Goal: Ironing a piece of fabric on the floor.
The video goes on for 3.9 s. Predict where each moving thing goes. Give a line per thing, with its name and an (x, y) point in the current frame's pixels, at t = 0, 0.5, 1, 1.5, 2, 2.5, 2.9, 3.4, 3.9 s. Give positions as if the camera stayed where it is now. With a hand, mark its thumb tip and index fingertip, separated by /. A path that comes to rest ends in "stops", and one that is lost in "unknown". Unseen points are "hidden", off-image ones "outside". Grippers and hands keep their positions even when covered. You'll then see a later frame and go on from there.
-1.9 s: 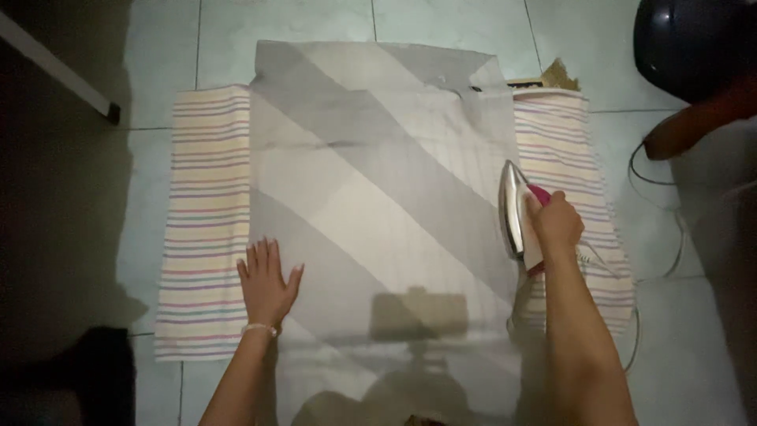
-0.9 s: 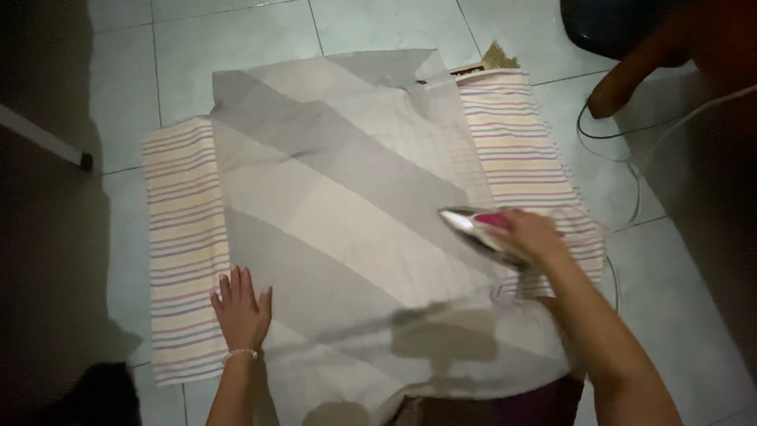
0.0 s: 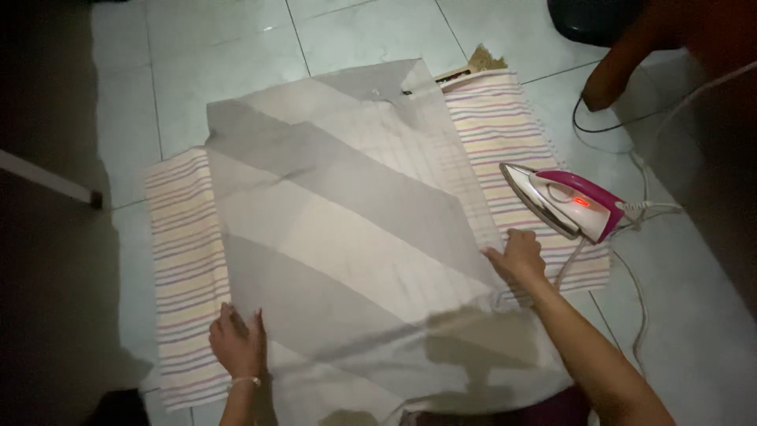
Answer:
grey fabric with diagonal bands: (361, 243) (361, 251) (360, 248) (358, 245) (363, 250) (368, 263) (378, 275) (376, 296) (380, 306)
left hand: (260, 313)/(229, 305) (251, 323)/(244, 332) (251, 322)/(243, 331) (252, 322)/(243, 331) (249, 326)/(248, 337) (232, 356)/(236, 354) (234, 405)/(242, 408) outside outside
right hand: (481, 252)/(509, 235) (485, 251)/(495, 257) (490, 252)/(490, 251) (479, 250)/(486, 257) (479, 255)/(498, 261) (513, 278)/(514, 281) (545, 320)/(559, 329) (566, 345)/(581, 349) (569, 365)/(577, 367)

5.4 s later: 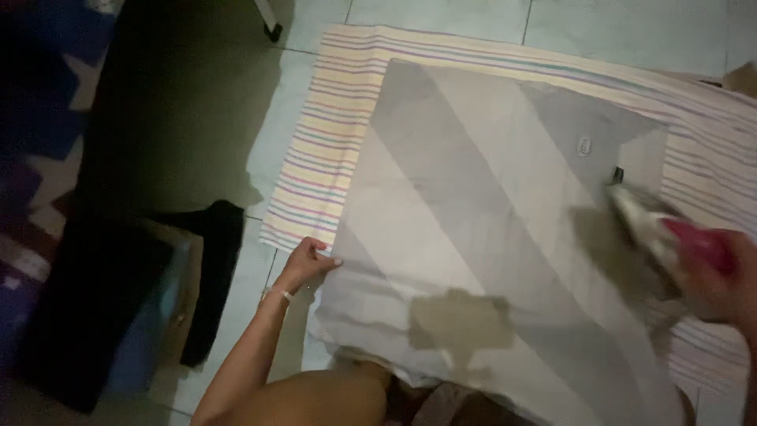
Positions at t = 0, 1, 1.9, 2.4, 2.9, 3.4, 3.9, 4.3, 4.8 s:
pink and white iron: hidden (421, 215) (409, 191) (409, 189) (405, 202) (472, 203) (591, 244) (634, 252) outside
grey fabric with diagonal bands: (491, 237) (481, 223) (480, 222) (481, 216) (479, 215) (460, 225) (465, 239) (471, 239) (469, 234)
left hand: (337, 262)/(323, 248) (342, 264)/(333, 257) (333, 269)/(328, 257) (329, 277)/(325, 269) (326, 278)/(321, 269) (387, 217)/(368, 184) (387, 222)/(372, 190) (384, 224)/(370, 193) (380, 221)/(366, 194)

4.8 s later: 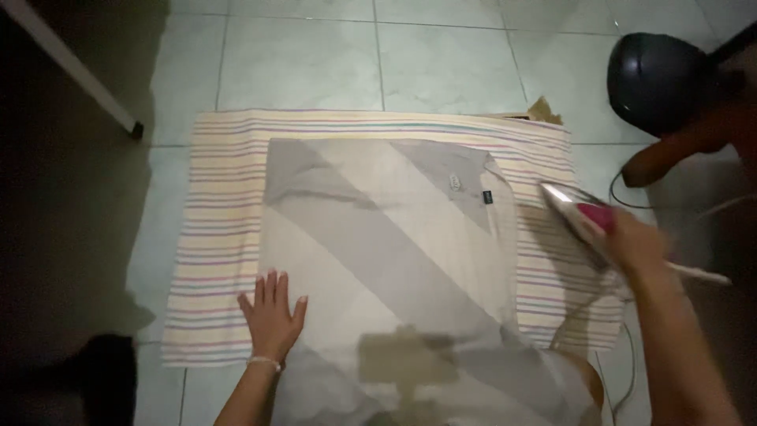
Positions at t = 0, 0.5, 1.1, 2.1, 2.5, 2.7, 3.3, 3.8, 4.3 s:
pink and white iron: (588, 227) (459, 223) (516, 183) (377, 185) (350, 195) (324, 201) (304, 200) (304, 172) (310, 151)
grey fabric with diagonal bands: (390, 282) (385, 263) (387, 250) (404, 244) (398, 238) (400, 235) (395, 229) (397, 225) (401, 223)
left hand: (304, 297)/(282, 275) (331, 278)/(311, 252) (331, 278)/(311, 252) (318, 285)/(292, 263) (317, 286)/(294, 263) (320, 291)/(295, 264) (317, 293)/(296, 267) (312, 295)/(288, 268) (306, 295)/(284, 275)
right hand: (586, 224)/(606, 219) (449, 227)/(462, 220) (516, 176)/(536, 180) (366, 190)/(383, 180) (355, 202)/(359, 187) (328, 212)/(336, 193) (304, 211)/(316, 192) (305, 183)/(320, 172) (307, 159)/(324, 152)

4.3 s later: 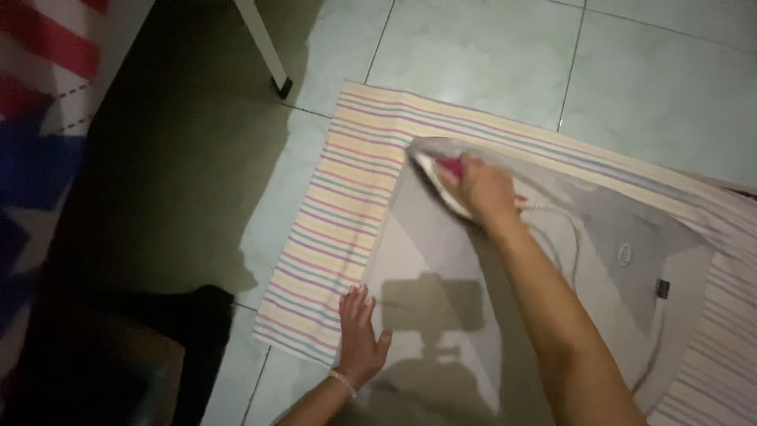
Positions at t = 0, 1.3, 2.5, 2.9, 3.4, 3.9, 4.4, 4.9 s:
pink and white iron: (457, 183) (668, 278) outside outside outside stops
grey fabric with diagonal bands: (526, 296) (498, 299) (467, 302) (475, 305) (493, 327) (493, 356) (507, 407) (489, 365)
left hand: (387, 328)/(372, 298) (417, 261)/(400, 226) (348, 299)/(327, 299) (354, 293)/(332, 294) (361, 289)/(342, 294) (344, 306)/(332, 295) (337, 332)/(317, 328) (412, 272)/(408, 238)
right hand: (439, 178)/(460, 173) (679, 252)/(707, 265) outside outside (610, 390)/(638, 390) outside/(641, 421) outside (541, 325)/(566, 297)

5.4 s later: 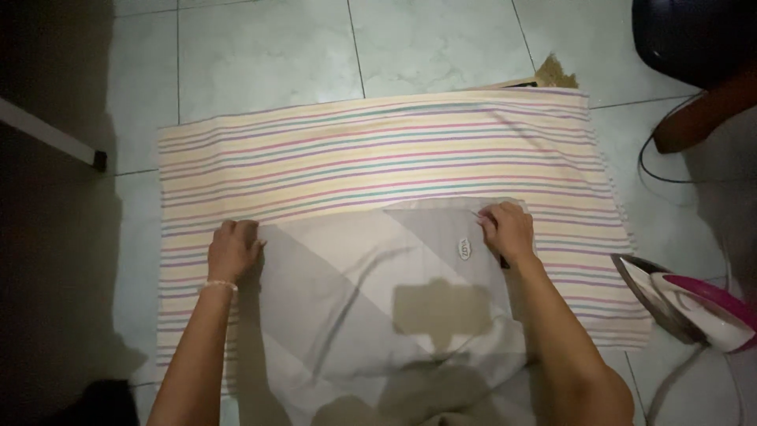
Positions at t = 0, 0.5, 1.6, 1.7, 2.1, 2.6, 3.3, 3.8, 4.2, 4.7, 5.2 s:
grey fabric with diagonal bands: (390, 314) (389, 309) (385, 305) (383, 305) (382, 305) (380, 292) (374, 296) (376, 301) (378, 293) (371, 339) (401, 381)
left hand: (263, 242)/(253, 224) (254, 235)/(246, 235) (246, 234)/(240, 234) (245, 232)/(241, 233) (247, 239)/(241, 230) (238, 243)/(231, 235) (226, 245)/(221, 240) (231, 243)/(221, 235) (223, 232)/(214, 234) (38, 213)/(49, 212) outside
right hand: (480, 219)/(483, 213) (483, 216)/(483, 208) (485, 210)/(483, 201) (489, 209)/(485, 200) (488, 207)/(494, 197) (514, 148)/(536, 131) (566, 119)/(568, 117) (497, 158)/(499, 147) (464, 207)/(473, 202) (608, 190)/(609, 177) outside

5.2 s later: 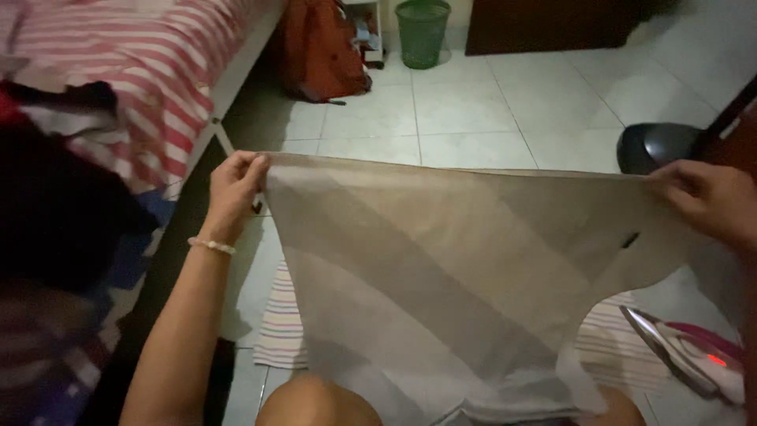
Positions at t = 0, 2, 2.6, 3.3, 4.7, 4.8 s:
grey fabric with diagonal bands: (444, 290) (433, 66) (438, 214) (444, 215) (447, 229) (446, 227)
left hand: (264, 158)/(267, 161) (205, 190)/(217, 193) (313, 290)/(317, 289) (329, 304)/(331, 305) (335, 338)/(335, 344) (335, 337)/(336, 343)
right hand: (657, 187)/(654, 181) outside (560, 297)/(558, 283) (556, 317)/(554, 307) (551, 347)/(547, 336) (550, 346)/(546, 334)

